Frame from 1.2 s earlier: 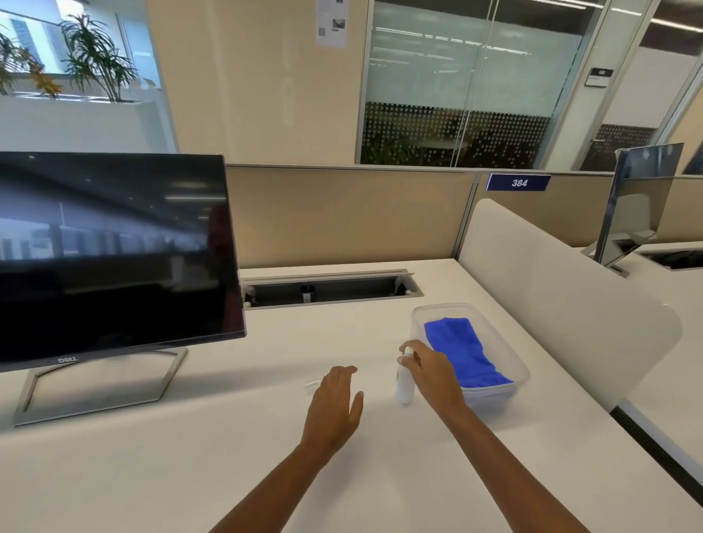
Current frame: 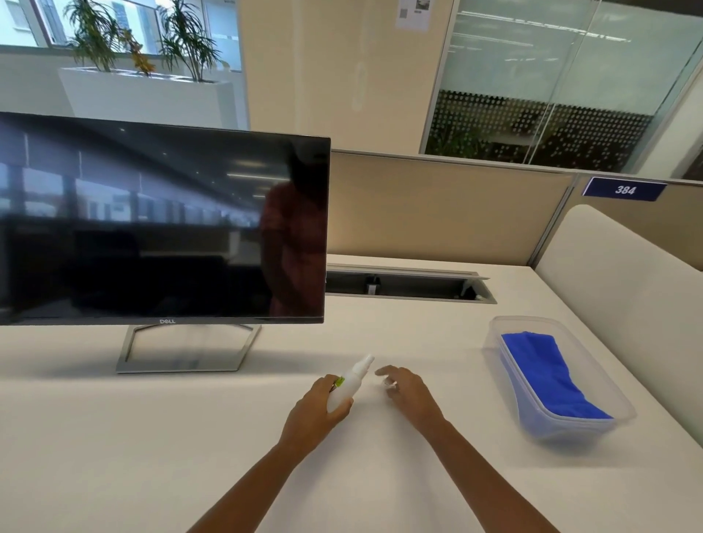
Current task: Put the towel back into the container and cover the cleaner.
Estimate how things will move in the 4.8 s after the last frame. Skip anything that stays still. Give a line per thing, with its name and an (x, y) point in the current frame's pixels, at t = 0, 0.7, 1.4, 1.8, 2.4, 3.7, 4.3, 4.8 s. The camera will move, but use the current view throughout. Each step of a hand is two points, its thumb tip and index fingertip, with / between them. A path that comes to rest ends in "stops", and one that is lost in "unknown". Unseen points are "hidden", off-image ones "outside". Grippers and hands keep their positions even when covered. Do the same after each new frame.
small white spray bottle: (347, 386) (363, 395) (368, 406) (373, 409) (376, 413) (462, 357) (523, 339) (533, 318)
clear plastic bottle cap: (389, 381) (402, 370) (398, 393) (404, 398) (407, 404) (480, 336) (544, 312) (549, 302)
left hand: (349, 396)/(341, 385) (365, 407)/(359, 386) (376, 417)/(365, 412) (378, 415)/(366, 409) (377, 417)/(368, 401) (466, 363)/(450, 366) (519, 367)/(497, 330) (551, 392)/(508, 337)
right hand: (393, 388)/(378, 373) (398, 377)/(389, 370) (406, 404)/(399, 393) (404, 391)/(397, 387) (401, 396)/(399, 401) (447, 353)/(456, 347) (521, 327)/(531, 308) (531, 315)/(538, 302)

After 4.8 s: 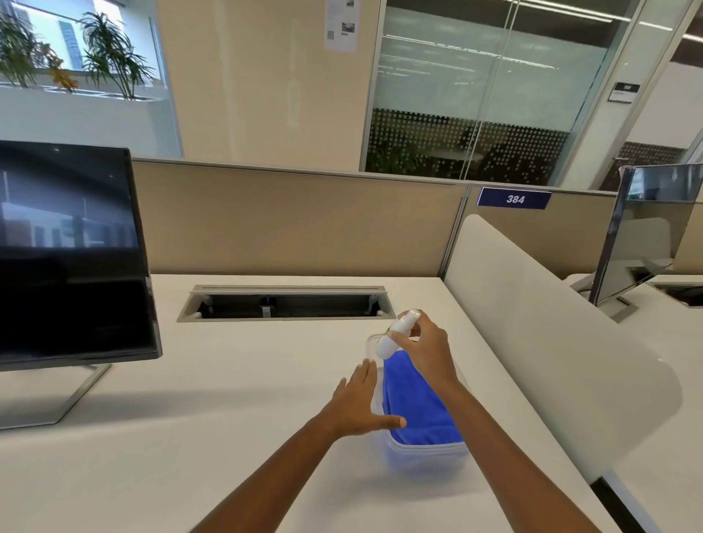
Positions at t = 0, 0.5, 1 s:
small white spray bottle: (397, 335) (381, 338) (378, 344)
clear plastic bottle cap: (412, 316) (386, 324) (382, 329)
right hand: (392, 332)/(404, 317) (380, 345)/(380, 327) (375, 349)/(380, 327)

